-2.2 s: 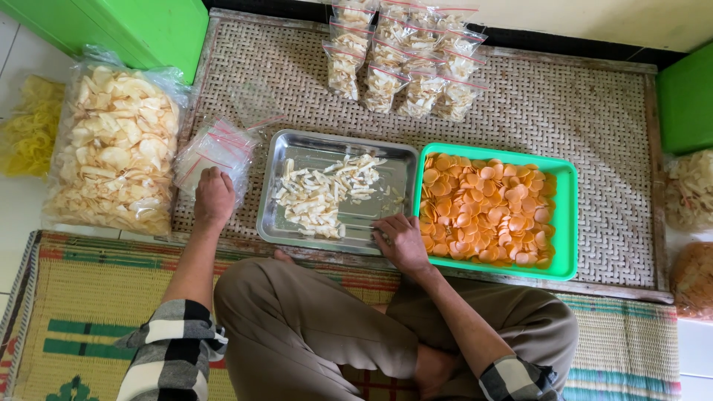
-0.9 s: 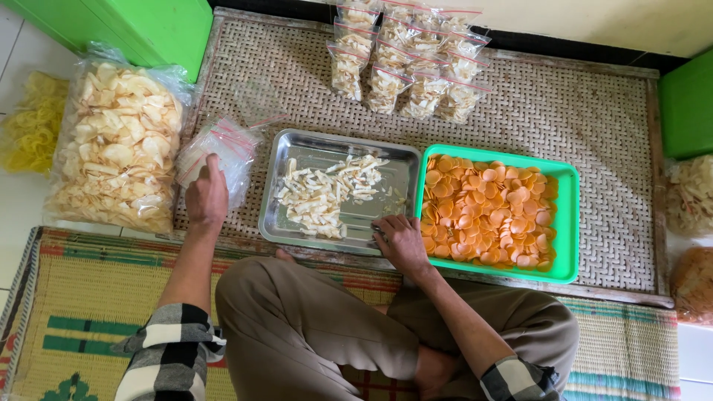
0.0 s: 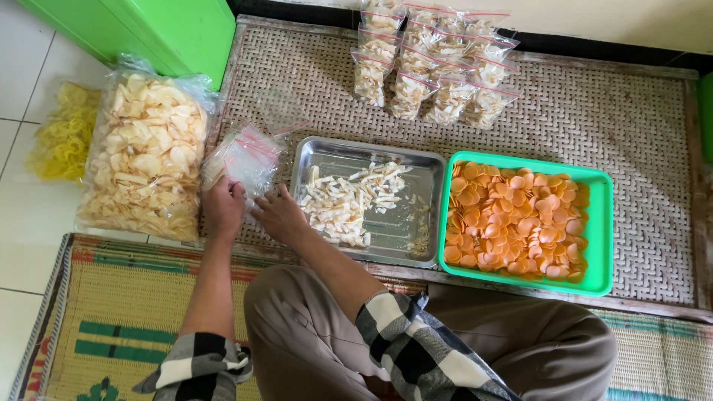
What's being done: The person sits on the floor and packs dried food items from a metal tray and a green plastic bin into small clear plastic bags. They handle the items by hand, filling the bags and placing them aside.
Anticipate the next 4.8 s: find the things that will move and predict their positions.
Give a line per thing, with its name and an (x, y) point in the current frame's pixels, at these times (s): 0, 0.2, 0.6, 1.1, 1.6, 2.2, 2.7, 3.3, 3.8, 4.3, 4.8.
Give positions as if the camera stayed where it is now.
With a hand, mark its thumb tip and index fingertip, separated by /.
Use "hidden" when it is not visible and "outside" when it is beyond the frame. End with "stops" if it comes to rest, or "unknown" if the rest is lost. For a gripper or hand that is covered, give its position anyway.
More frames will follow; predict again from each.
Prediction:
small clear zip bag: (236, 163) (233, 162) (249, 154) (384, 167) (394, 205) (411, 196) (415, 200) (417, 204) (417, 202) (412, 208) (401, 214)
left hand: (241, 185)/(240, 191) (217, 182)/(219, 185) (263, 165)/(260, 171) (379, 175)/(381, 165) (378, 205)/(383, 207) (412, 203)/(410, 202) (422, 205)/(417, 205) (426, 209)/(418, 210) (416, 216)/(401, 220) (400, 202)/(405, 195) (397, 203)/(401, 206)
right hand: (262, 223)/(252, 213) (267, 226)/(246, 223) (279, 209)/(269, 208) (391, 197)/(391, 184) (406, 210)/(404, 197) (412, 210)/(415, 201) (408, 215)/(414, 202) (412, 216)/(413, 212) (418, 210)/(428, 211) (424, 217)/(427, 218) (413, 217)/(419, 213)

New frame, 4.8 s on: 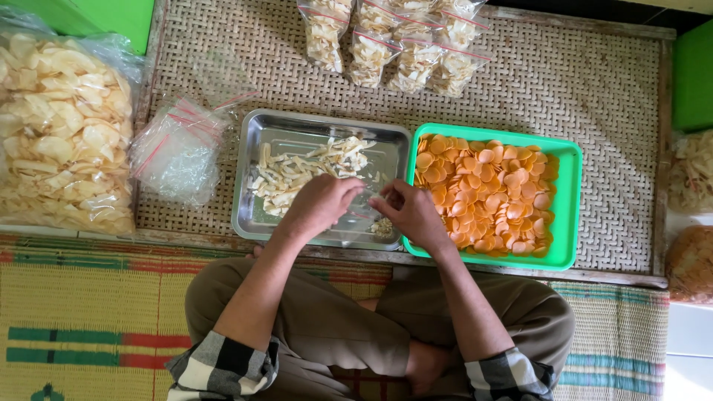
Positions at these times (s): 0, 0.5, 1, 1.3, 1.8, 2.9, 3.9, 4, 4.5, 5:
small clear zip bag: (362, 203) (322, 182) (337, 188) (346, 196) (362, 198) (348, 204) (351, 194) (351, 195) (360, 191) (363, 199)
left hand: (357, 192)/(362, 195) (311, 160)/(316, 166) (326, 163)/(329, 164) (338, 176)/(338, 180) (350, 181)/(350, 186) (356, 177)/(354, 178) (350, 177)/(353, 178) (351, 178)/(352, 179) (354, 177)/(355, 181) (361, 179)/(361, 183)
right hand: (375, 206)/(382, 200) (360, 168)/(342, 151) (364, 181)/(365, 180) (369, 178)/(369, 177) (384, 189)/(389, 178) (358, 211)/(360, 215) (369, 184)/(370, 180) (367, 184)/(371, 182) (383, 186)/(387, 184) (373, 205)/(377, 207)

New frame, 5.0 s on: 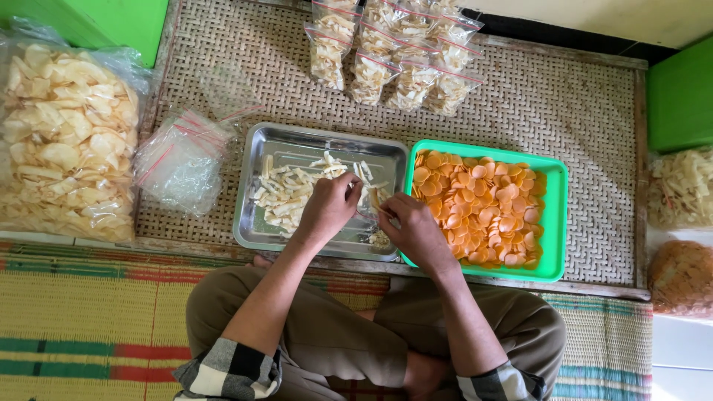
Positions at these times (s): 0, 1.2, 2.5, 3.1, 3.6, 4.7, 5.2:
small clear zip bag: (365, 207) (362, 209) (344, 208) (345, 220) (354, 211) (348, 212) (344, 218)
left hand: (364, 188)/(364, 192) (367, 184)/(372, 185) (333, 197)/(339, 202) (339, 204)/(341, 209) (348, 201)/(344, 219) (336, 202)/(337, 204) (335, 207)/(331, 209)
right hand: (375, 213)/(379, 215) (372, 198)/(369, 193) (392, 194)/(387, 183) (375, 194)/(375, 196) (385, 207)/(381, 204) (390, 198)/(384, 191) (359, 204)/(363, 202)

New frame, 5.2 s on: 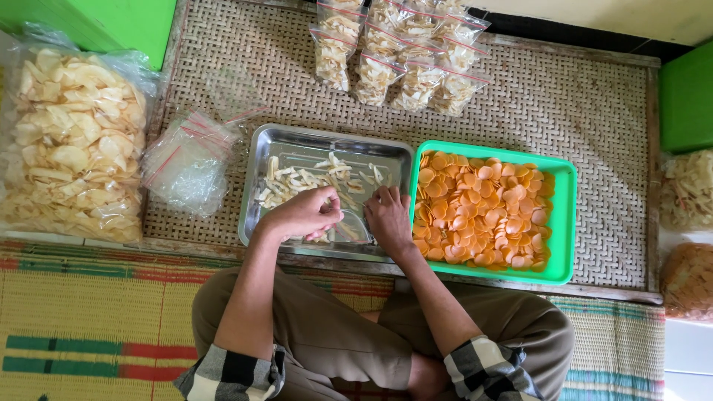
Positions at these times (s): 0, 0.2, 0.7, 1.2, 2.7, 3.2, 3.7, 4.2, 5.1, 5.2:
small clear zip bag: (350, 226) (351, 225) (356, 223) (358, 222) (358, 232) (361, 223) (361, 223) (365, 222) (350, 233) (349, 233)
left hand: (342, 215)/(337, 217) (345, 214)/(340, 215) (351, 211)/(346, 212) (346, 211)/(354, 205) (354, 218)/(348, 221) (352, 209)/(348, 212) (353, 207)/(352, 211) (357, 214)/(351, 217) (342, 220)/(340, 222) (340, 219)/(340, 222)
right hand: (365, 210)/(369, 208) (368, 206)/(369, 204) (361, 218)/(361, 215) (377, 210)/(374, 207) (370, 198)/(373, 197) (370, 206)/(370, 204) (375, 219)/(378, 217) (384, 237)/(384, 234) (367, 205)/(361, 199) (365, 209)/(364, 202)

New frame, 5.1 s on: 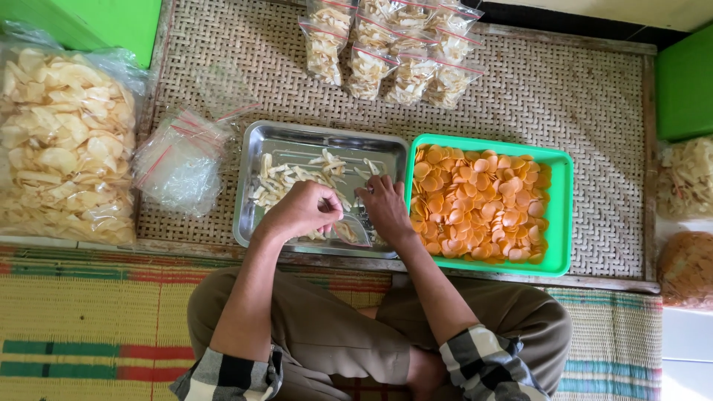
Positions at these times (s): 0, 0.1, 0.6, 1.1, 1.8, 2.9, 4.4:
right hand: (366, 201)/(359, 195) (364, 205)/(362, 197) (379, 208)/(382, 208) (345, 229)/(347, 229) (382, 210)/(393, 209) (363, 221)/(357, 216) (378, 205)/(363, 196)

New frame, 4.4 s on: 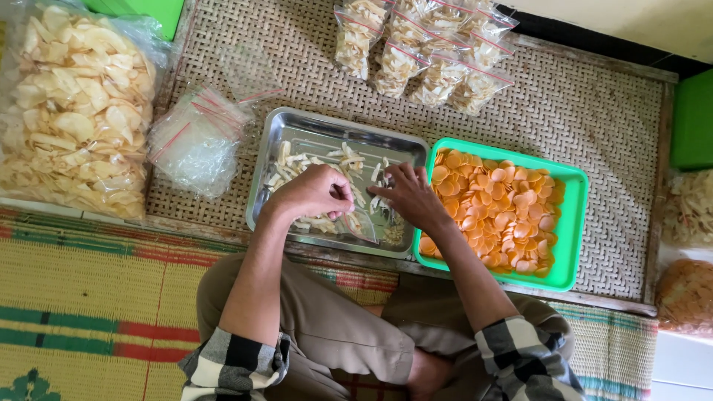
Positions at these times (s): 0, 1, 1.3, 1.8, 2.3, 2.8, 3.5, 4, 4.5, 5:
small clear zip bag: (356, 223) (363, 222) (363, 222) (375, 223) (380, 221) (377, 222) (372, 224) (373, 216) stops
left hand: (353, 211)/(348, 210) (362, 205)/(357, 208) (365, 203)/(362, 207) (385, 204)/(384, 208) (379, 216)/(373, 217) (370, 218)/(369, 223) (362, 219)/(366, 218) (366, 208)/(359, 217) (368, 207)/(364, 209) (369, 202)/(370, 203)
right hand: (389, 201)/(376, 190) (395, 209)/(399, 211) (376, 220)/(380, 220) (379, 220)/(382, 216) (393, 225)/(388, 222) (395, 201)/(395, 193) (351, 168)/(353, 162) (383, 182)/(384, 181) (380, 214)/(383, 212) (383, 225)/(381, 218)

